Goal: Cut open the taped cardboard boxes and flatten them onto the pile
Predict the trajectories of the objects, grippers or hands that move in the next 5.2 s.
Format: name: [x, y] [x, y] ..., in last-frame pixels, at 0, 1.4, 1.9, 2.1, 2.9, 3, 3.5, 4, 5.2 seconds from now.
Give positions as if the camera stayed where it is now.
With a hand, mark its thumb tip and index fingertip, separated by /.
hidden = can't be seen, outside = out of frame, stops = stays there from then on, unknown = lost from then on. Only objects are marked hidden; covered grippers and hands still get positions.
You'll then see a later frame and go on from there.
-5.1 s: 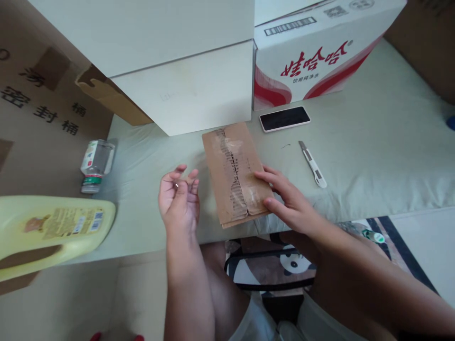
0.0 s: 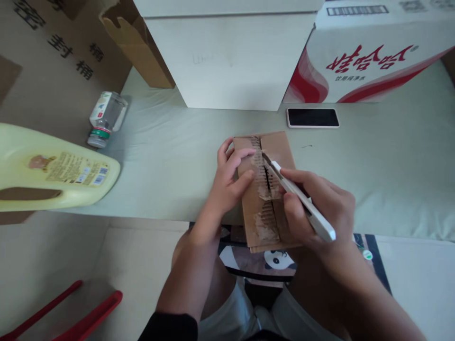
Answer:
small taped brown cardboard box: [267, 191] [269, 190] [273, 188] [273, 188] [273, 189] [273, 188] [276, 188] [251, 172] [264, 140]
white utility knife: [300, 197] [311, 186] [368, 210] [364, 211] [350, 214] [349, 213] [339, 174] [302, 165] hidden
left hand: [257, 173]/[254, 154] [275, 189]/[272, 196] [282, 211]/[283, 196] [285, 222]/[287, 202] [278, 210]/[287, 189] [277, 210]/[287, 188] [275, 207]/[279, 175] [233, 169]/[222, 144] [213, 152]/[219, 147]
right hand: [288, 193]/[277, 182] [293, 185]/[292, 177] [339, 199]/[329, 184] unknown

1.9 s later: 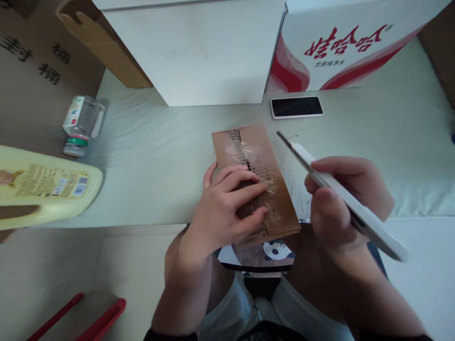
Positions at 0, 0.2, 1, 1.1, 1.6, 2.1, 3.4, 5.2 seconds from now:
small taped brown cardboard box: [256, 183] [256, 183] [255, 184] [255, 183] [257, 183] [235, 169] [245, 135] [204, 80]
white utility knife: [341, 197] [338, 198] [327, 202] [326, 202] [319, 163] [289, 157] hidden [283, 160]
left hand: [265, 205]/[267, 190] [269, 216]/[270, 196] [261, 205]/[270, 183] [260, 205]/[269, 182] [258, 203]/[259, 169] [214, 167]/[203, 142] [193, 152]/[201, 146] [185, 144]/[174, 131]

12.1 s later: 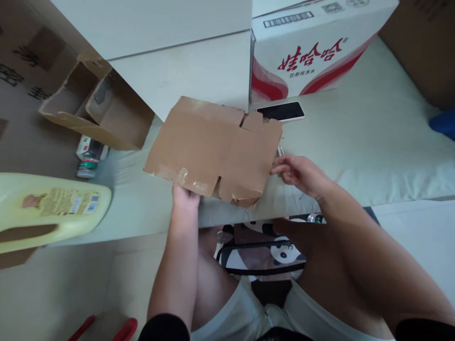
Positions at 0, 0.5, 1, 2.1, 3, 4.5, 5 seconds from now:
small taped brown cardboard box: [217, 152] [240, 148] outside hidden [357, 43] stops
brown cardboard box with dark seam: [98, 106] [98, 106] [98, 106] [98, 106] [243, 184] [208, 179] [232, 172]
left hand: [181, 162]/[189, 161] [155, 166]/[179, 161] [158, 163]/[178, 162] [112, 185]/[134, 194] [144, 169]/[171, 153] [161, 156]/[144, 149] [175, 160]/[182, 160]
right hand: [282, 154]/[276, 165] [300, 176]/[302, 187] outside [105, 168]/[67, 147] [270, 221]/[255, 165] [252, 177]/[236, 180] [269, 165]/[245, 167]

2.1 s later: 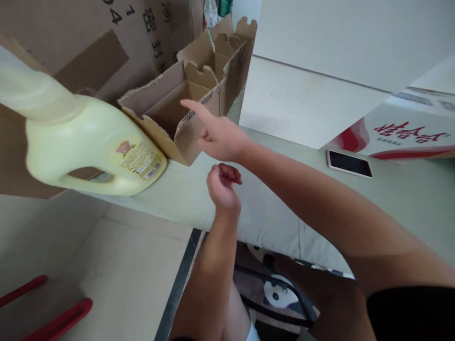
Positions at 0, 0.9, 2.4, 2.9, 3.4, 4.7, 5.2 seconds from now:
brown cardboard box with dark seam: [171, 114] [373, 224] [291, 195] [325, 200] [332, 200] [375, 223] [369, 222]
left hand: [216, 163]/[229, 181] [279, 168]/[284, 160] [267, 157]/[250, 143] [283, 168]/[275, 167] [295, 177]/[286, 166] [345, 216]/[351, 201] [338, 215]/[341, 202]
right hand: [207, 142]/[185, 108] [417, 285]/[379, 212] [343, 216]/[310, 208] [374, 214]/[334, 203] [359, 231]/[349, 214] unknown

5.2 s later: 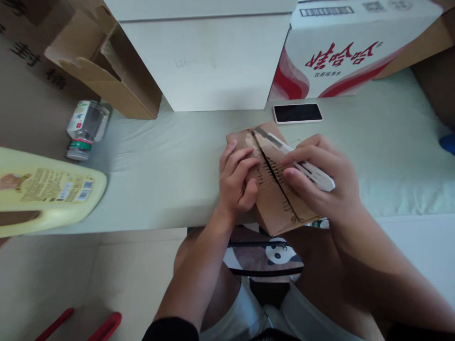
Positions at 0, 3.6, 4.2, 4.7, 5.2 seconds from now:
brown cardboard box with dark seam: [274, 178] [262, 195] [270, 177] [287, 139] outside
white utility knife: [299, 163] hidden hidden hidden [288, 162]
left hand: [254, 179]/[260, 165] [222, 165]/[220, 163] [236, 164]/[228, 160] [210, 144]/[213, 145] [204, 144]/[210, 149]
right hand: [280, 169]/[281, 166] [321, 176]/[304, 178] [327, 151]/[333, 132] [344, 186]/[339, 204] outside

